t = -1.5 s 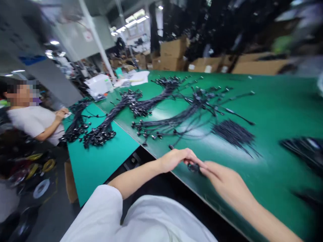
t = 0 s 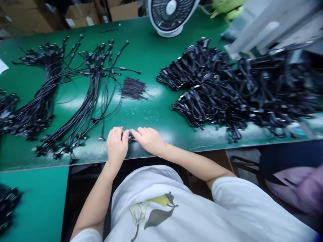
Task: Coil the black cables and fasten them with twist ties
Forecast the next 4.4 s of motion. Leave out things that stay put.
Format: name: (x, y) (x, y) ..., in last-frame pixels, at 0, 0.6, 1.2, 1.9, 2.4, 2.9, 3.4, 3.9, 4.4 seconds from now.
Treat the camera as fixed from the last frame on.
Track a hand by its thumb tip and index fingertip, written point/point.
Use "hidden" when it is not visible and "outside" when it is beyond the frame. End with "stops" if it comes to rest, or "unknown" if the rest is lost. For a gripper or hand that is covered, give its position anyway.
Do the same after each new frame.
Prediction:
black cable: hidden hidden (97, 109) (74, 114) (84, 140) (117, 144) (119, 116) (119, 142) (84, 134)
left hand: (126, 132)/(127, 136) (102, 133)/(97, 124) (94, 122)/(94, 128) (63, 156)/(72, 162) (62, 166)/(66, 154) (113, 152)/(114, 158) (56, 152)/(61, 158) (103, 156)/(114, 161) (57, 145)/(68, 140)
right hand: (134, 137)/(131, 132) (198, 98)/(208, 85) (113, 112)/(105, 102) (61, 36)/(64, 40) (115, 118)/(113, 119) (121, 138)/(126, 135) (158, 113)/(163, 116) (125, 133)/(130, 131) (145, 130)/(144, 132)

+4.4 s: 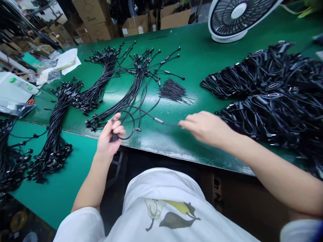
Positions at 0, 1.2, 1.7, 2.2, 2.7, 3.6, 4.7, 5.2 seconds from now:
black cable: (130, 116) (157, 142) (162, 139) (168, 132) (156, 124) (161, 135) (159, 127) (160, 128)
black twist tie: hidden hidden hidden hidden (191, 94) hidden (160, 131) (159, 132)
left hand: (113, 118)/(120, 117) (158, 139)/(161, 141) (164, 139)/(167, 146) (169, 134)/(169, 140) (160, 128)/(161, 129) (163, 137)/(158, 140) (159, 141)/(162, 143) (161, 139)/(158, 132)
right hand: (183, 128)/(179, 130) (160, 115)/(152, 121) (169, 104)/(160, 125) (174, 104)/(165, 121) (194, 100)/(194, 99) (159, 141)/(157, 139) (161, 131)/(164, 136) (163, 128)/(166, 135)

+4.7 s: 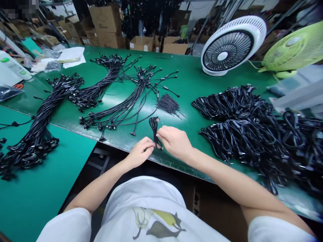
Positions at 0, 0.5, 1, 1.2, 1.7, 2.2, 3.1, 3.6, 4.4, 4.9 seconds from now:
black cable: (155, 132) (157, 134) (157, 131) (188, 124) hidden hidden hidden hidden hidden hidden
black cable: (141, 106) (141, 106) (141, 106) (141, 106) (144, 103) (128, 110) (148, 139) (127, 120) (147, 137) (150, 142)
left hand: (154, 146)/(156, 148) (156, 144)/(154, 138) (157, 145)/(164, 140) (144, 131)/(142, 123) (137, 123)/(139, 121) (109, 133)/(111, 139) (140, 142)/(144, 148) (109, 119)/(115, 115) (145, 135)/(142, 149) (156, 145)/(155, 148)
right hand: (157, 137)/(158, 142) (159, 134)/(161, 141) (158, 137)/(158, 134) (193, 129)/(193, 133) (318, 123)/outside (150, 90)/(150, 92) (155, 137)/(158, 136) (173, 136)/(169, 136) (158, 121)/(152, 128) (154, 118)/(150, 126)

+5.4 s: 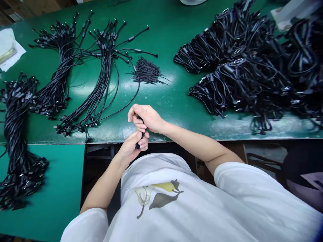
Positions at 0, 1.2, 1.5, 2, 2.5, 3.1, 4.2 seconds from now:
black cable: (140, 130) (138, 119) (142, 127) (139, 126) (137, 120) (134, 122) (135, 117)
left hand: (144, 132)/(148, 137) (139, 125)/(141, 127) (142, 131)/(138, 137) (134, 121)/(140, 131) (135, 129)/(139, 130) (141, 130)/(140, 123) (130, 106)/(129, 113)
right hand: (133, 103)/(130, 121) (140, 131)/(138, 130) (140, 134)/(141, 133) (142, 129)/(144, 130) (137, 124)/(143, 130) (138, 124)/(145, 130) (142, 122)/(135, 114)

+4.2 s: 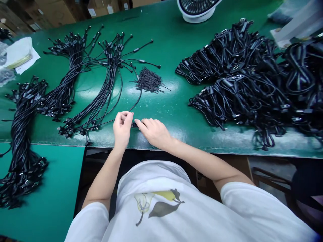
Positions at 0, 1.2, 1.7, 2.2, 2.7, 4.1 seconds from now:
black cable: (134, 124) (138, 123) (150, 129) hidden hidden hidden
black cable: (132, 108) (132, 108) (132, 108) (123, 112) (106, 110) (110, 123)
left hand: (130, 113)/(129, 120) (126, 109)/(137, 109) (130, 118)/(131, 113) (107, 121)/(110, 118) (77, 136)/(77, 126) (86, 136)/(92, 135)
right hand: (141, 128)/(135, 121) (142, 129)/(140, 122) (158, 130)/(151, 126) outside (113, 74)/(114, 77) (158, 100)/(154, 101)

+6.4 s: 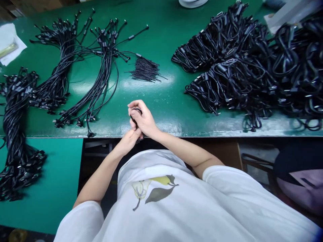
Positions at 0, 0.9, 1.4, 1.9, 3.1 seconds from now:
black cable: (136, 120) (137, 121) (142, 124) (133, 121) (139, 130)
left hand: (140, 126)/(141, 137) (129, 119)/(135, 130) (142, 125)/(145, 130) (136, 122)/(137, 129) (143, 121)/(144, 128)
right hand: (129, 109)/(129, 107) (138, 110)/(135, 106) (144, 116)/(137, 104) (140, 118)/(132, 113) (142, 121)/(142, 122)

